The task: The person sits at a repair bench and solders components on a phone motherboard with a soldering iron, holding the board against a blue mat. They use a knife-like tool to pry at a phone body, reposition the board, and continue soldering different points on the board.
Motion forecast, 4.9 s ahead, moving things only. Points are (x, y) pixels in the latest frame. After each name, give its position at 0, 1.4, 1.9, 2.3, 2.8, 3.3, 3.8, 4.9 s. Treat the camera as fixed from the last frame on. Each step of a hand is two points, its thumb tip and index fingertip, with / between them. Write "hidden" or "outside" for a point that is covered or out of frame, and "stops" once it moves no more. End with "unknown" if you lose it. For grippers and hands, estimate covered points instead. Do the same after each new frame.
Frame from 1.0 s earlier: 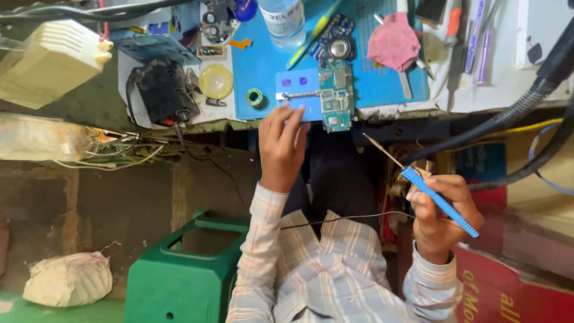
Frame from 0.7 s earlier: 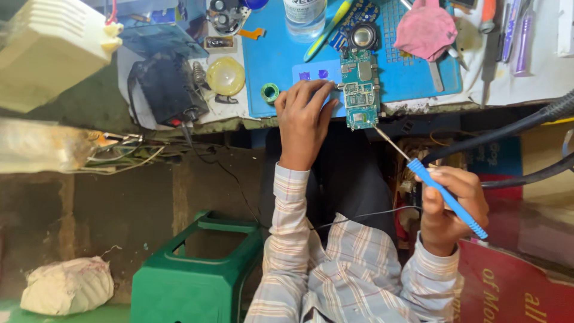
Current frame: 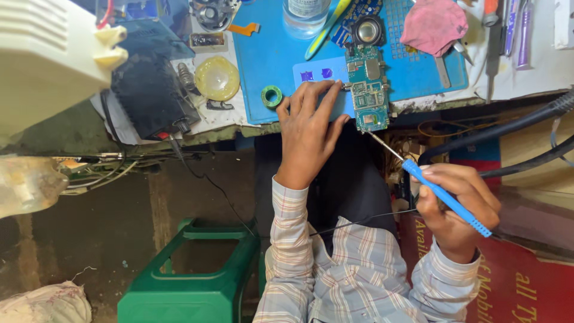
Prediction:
blue-handled soldering iron: (430, 184) (443, 173) (439, 170) (437, 170) (436, 168) (441, 168) (442, 166) (461, 145)
right hand: (423, 180)/(427, 173) (434, 169)/(439, 161) (431, 166)/(435, 157) (430, 167)/(434, 156) (430, 172)/(431, 159) (435, 168)/(439, 156) (433, 168)/(438, 153) (452, 166)/(439, 142)

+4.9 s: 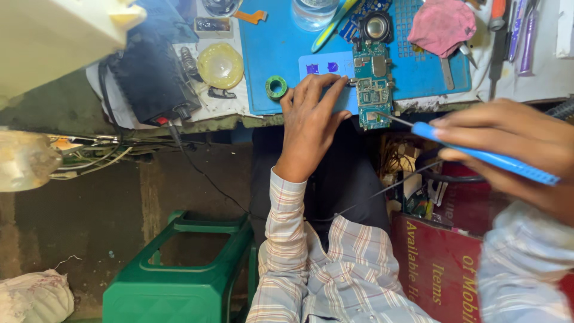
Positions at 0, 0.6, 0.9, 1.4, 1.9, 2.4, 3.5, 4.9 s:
blue-handled soldering iron: (462, 146) (409, 128) (401, 114) (389, 117) (390, 121) (385, 121) (381, 131) (385, 133)
left hand: (348, 117)/(345, 77) (345, 111)/(336, 62) (344, 90)/(345, 70) (351, 78)/(348, 75) (343, 84)/(355, 72) (349, 86)/(355, 74) (338, 89)/(355, 76) (346, 92)/(351, 73)
right hand: (451, 167)/(440, 142) (392, 135)/(401, 136) (381, 117)/(393, 119) (381, 116)/(384, 121) (380, 119)/(384, 125) (379, 122)/(379, 128) (373, 132)/(374, 141) (373, 129)/(378, 137)

